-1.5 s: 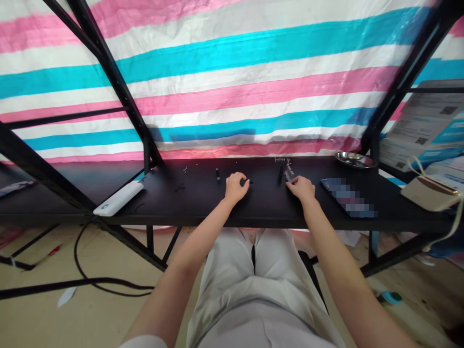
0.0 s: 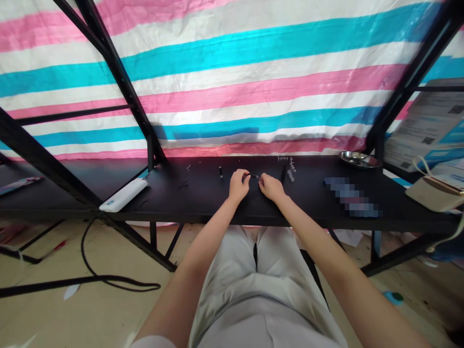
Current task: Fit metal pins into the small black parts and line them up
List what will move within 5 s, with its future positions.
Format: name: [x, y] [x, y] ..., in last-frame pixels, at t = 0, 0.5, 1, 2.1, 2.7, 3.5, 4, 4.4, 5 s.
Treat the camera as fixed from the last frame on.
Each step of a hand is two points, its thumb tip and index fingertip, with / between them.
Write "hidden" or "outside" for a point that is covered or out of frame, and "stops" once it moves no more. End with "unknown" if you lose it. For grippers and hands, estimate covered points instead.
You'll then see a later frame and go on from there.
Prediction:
small black part: [246, 177] [246, 177] [249, 181] [252, 182] [234, 167] [226, 172] stops
small metal pin: [257, 177] [257, 177] [258, 180] [258, 183] [234, 173] [227, 176] stops
left hand: [248, 176]/[249, 176] [250, 176]/[250, 176] [253, 180]/[254, 179] [255, 182]/[255, 181] [234, 166]/[234, 165] [226, 169]/[226, 169] stops

